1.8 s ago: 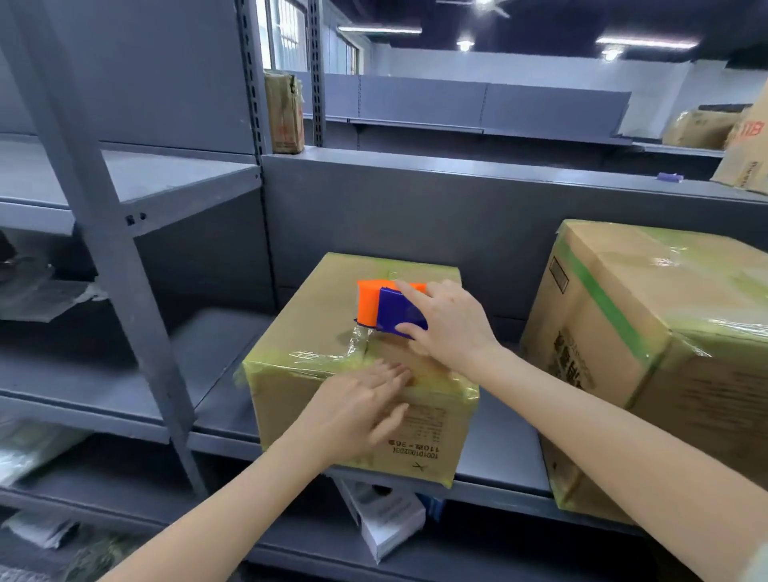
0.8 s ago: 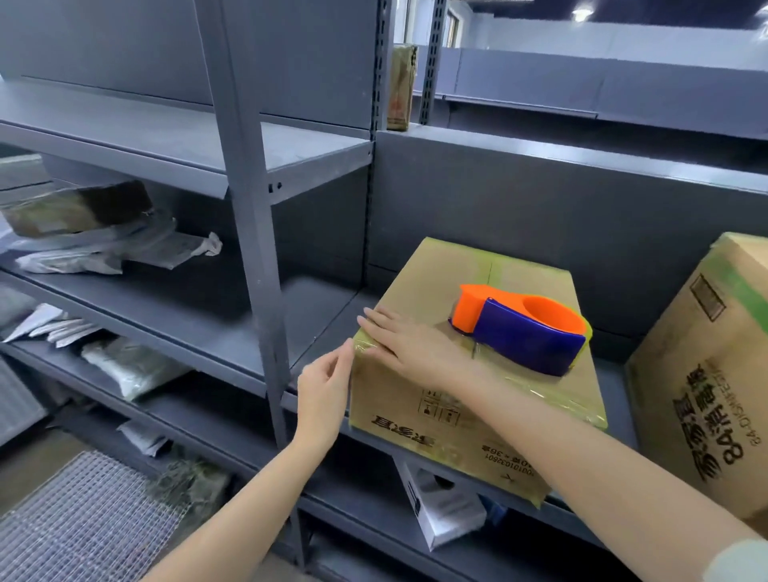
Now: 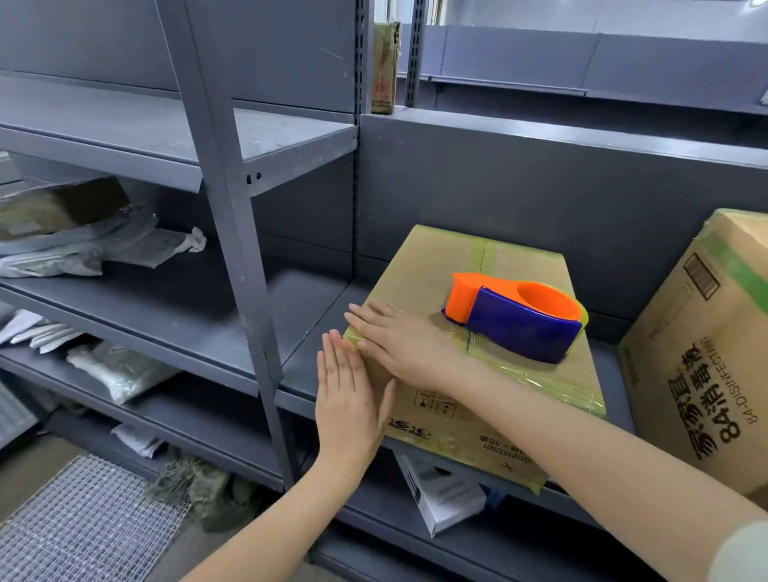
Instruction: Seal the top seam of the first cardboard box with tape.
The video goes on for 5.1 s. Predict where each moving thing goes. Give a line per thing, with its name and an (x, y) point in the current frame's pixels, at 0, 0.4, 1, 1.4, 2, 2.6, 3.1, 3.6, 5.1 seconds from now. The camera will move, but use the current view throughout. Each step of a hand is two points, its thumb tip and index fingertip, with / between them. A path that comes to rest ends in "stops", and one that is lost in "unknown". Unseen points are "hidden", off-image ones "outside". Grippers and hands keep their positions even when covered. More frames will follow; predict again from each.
small taped cardboard box: (474, 350) (474, 350) (474, 350) (474, 350) (474, 350) (474, 350) (474, 350) (474, 350) (469, 372)
left hand: (387, 370)/(340, 340) (341, 341)/(338, 316) (365, 341)/(361, 312) (446, 356)/(435, 325) (537, 384)/(526, 355) (585, 399)/(587, 383) (577, 404)/(588, 385) (535, 389)/(542, 368) (448, 345)/(429, 312)
right hand: (357, 338)/(345, 306) (365, 352)/(352, 303) (389, 356)/(370, 311) (459, 375)/(439, 327) (548, 393)/(523, 369) (598, 417)/(570, 373) (580, 406)/(567, 384) (570, 390)/(573, 396) (483, 385)/(472, 357)

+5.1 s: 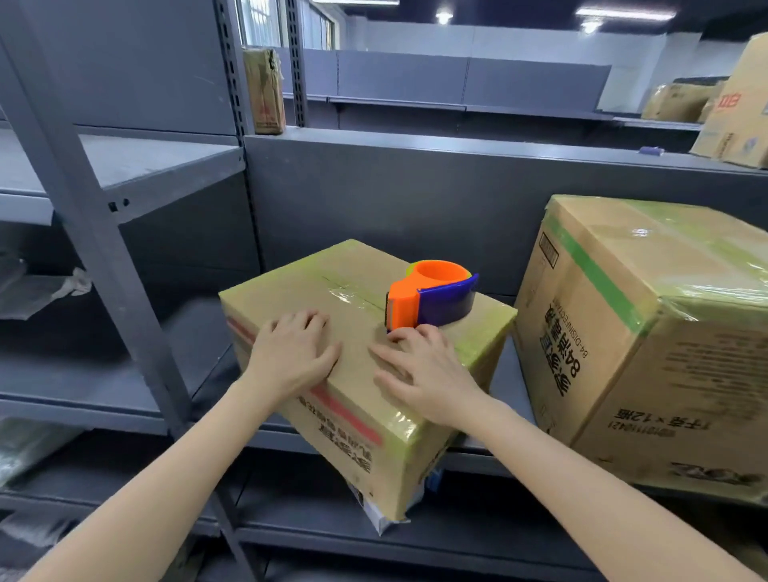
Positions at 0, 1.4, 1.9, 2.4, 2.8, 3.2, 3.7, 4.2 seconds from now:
small taped cardboard box: (366, 360) (374, 378) (380, 352) (389, 344) stops
orange and blue tape dispenser: (430, 295) (430, 295) (430, 295) (430, 295) (381, 237) (432, 243) (444, 289) (409, 309)
left hand: (341, 338)/(328, 313) (343, 334)/(334, 308) (367, 324)/(356, 319) (370, 280)/(358, 263) (377, 248)/(368, 255) (422, 254)/(431, 266) (370, 264)/(390, 289) (353, 300)/(353, 306)
right hand: (374, 368)/(367, 346) (368, 357)/(367, 331) (420, 317)/(401, 302) (422, 306)/(404, 294) (429, 302)/(414, 289) (430, 284)/(456, 208) (448, 291)/(434, 228) (417, 301)/(388, 245)

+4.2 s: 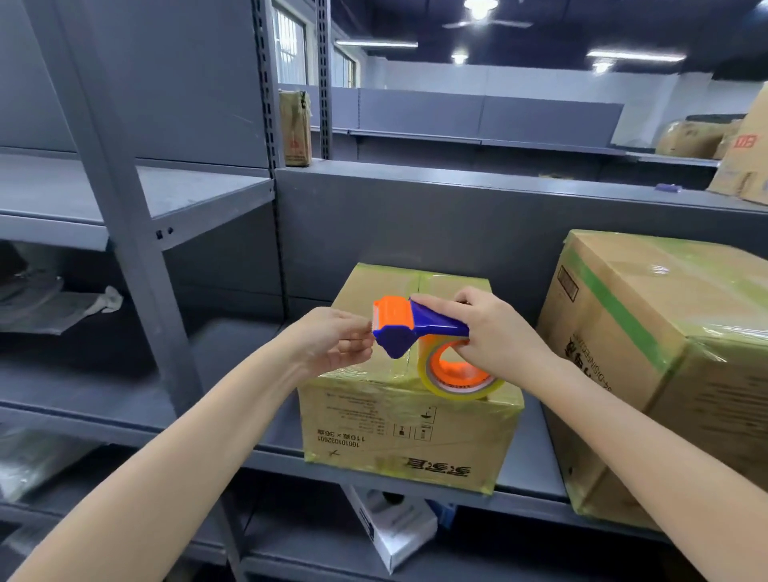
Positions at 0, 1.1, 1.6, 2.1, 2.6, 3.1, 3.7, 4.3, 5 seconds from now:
orange and blue tape dispenser: (438, 342) (265, 361) (271, 373) (286, 392) (325, 388) (371, 392) (492, 405) (517, 392) (601, 447)
left hand: (377, 329)/(377, 335) (293, 354)/(274, 380) (308, 369)/(284, 401) (324, 401)/(324, 363) (336, 411)/(343, 375) (329, 404)/(333, 370) (388, 408)/(379, 364) (404, 409)/(408, 378) (395, 403)/(389, 377)
right hand: (440, 332)/(414, 278) (397, 341)/(353, 308) (396, 337)/(348, 320) (395, 346)/(343, 322) (400, 344)/(348, 331) (421, 350)/(365, 333) (476, 360)/(414, 347) (475, 361)/(415, 346) (530, 381)/(461, 363)

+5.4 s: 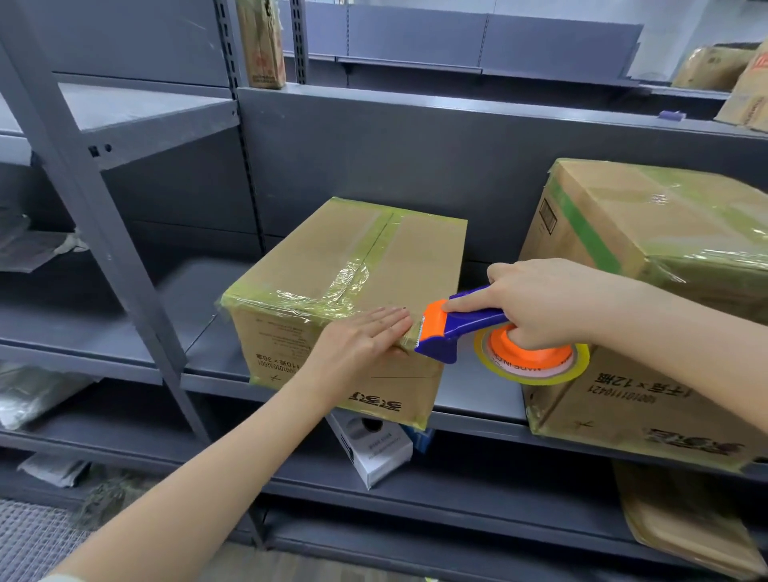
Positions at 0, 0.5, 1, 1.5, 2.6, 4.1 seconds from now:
orange and blue tape dispenser: (502, 336) (528, 371) (524, 361) (524, 350) (523, 309) (383, 259)
left hand: (403, 343)/(406, 317) (401, 344)/(404, 320) (399, 343)/(405, 319) (401, 341)/(407, 321) (409, 341)/(406, 318) (257, 302)/(250, 321)
right hand: (489, 311)/(425, 288) (520, 351)/(459, 316) (512, 332)/(449, 308) (504, 317)/(445, 301) (510, 292)/(477, 244) (268, 314)/(253, 279)

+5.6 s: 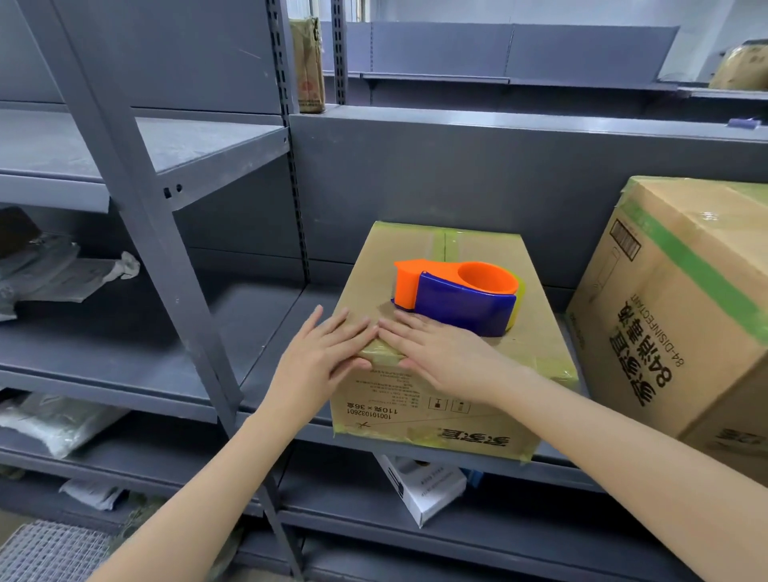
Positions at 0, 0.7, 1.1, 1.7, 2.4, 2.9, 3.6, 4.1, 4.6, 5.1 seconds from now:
orange and blue tape dispenser: (458, 296) (458, 296) (458, 296) (458, 296) (458, 296) (458, 296) (458, 296) (437, 294) (437, 291) (500, 257)
left hand: (372, 352)/(371, 328) (468, 368)/(462, 350) (556, 377)/(551, 360) (554, 377)/(545, 362) (444, 331)/(437, 333) (409, 348)/(380, 319) (395, 352)/(373, 324) (383, 363)/(368, 334) (387, 305)/(388, 267) (420, 272)/(442, 236)
right hand: (392, 356)/(371, 316) (508, 365)/(477, 336) (575, 382)/(542, 336) (555, 370)/(534, 334) (527, 355)/(521, 340) (489, 340)/(497, 321) (476, 334)/(491, 338) (460, 310)/(467, 276) (459, 313)/(463, 289) (515, 281)/(521, 261)

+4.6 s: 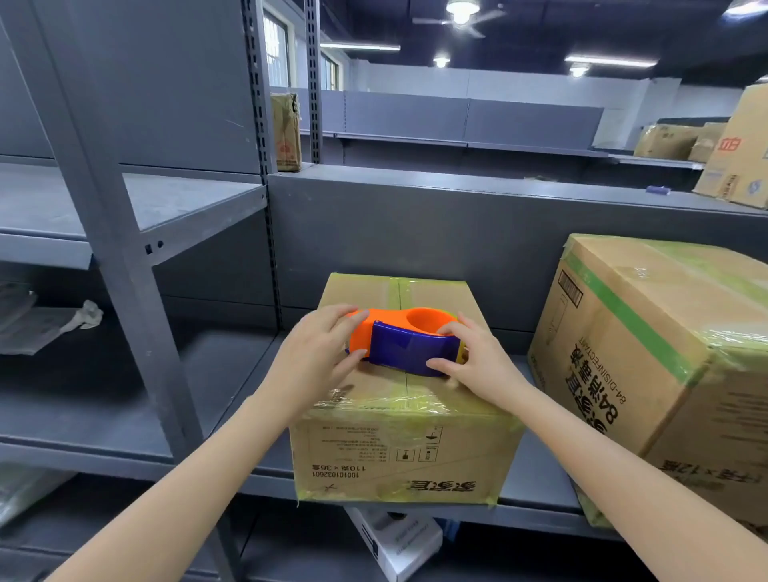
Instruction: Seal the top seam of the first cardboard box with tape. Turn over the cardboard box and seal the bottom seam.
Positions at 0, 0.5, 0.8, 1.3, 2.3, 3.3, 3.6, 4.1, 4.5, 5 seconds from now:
small taped cardboard box: (400, 388) (400, 388) (400, 388) (400, 388) (400, 388) (411, 394) (411, 393) (397, 365) (397, 355) (407, 361)
orange and blue tape dispenser: (406, 338) (455, 307) (608, 252) outside outside stops
left hand: (359, 352)/(359, 316) (389, 321)/(408, 288) (502, 272)/(533, 221) (658, 297)/(706, 242) (417, 376)/(383, 338) (344, 429)/(328, 360) (346, 421)/(331, 353) (406, 349)/(384, 245) (442, 384)/(437, 310) (453, 366)/(467, 292)
right hand: (426, 359)/(429, 335) (474, 328)/(479, 310) (617, 277)/(629, 251) outside (427, 390)/(427, 341) (395, 435)/(381, 365) (396, 428)/(386, 357) (423, 396)/(450, 321) (433, 417)/(454, 341) (443, 373)/(499, 287)

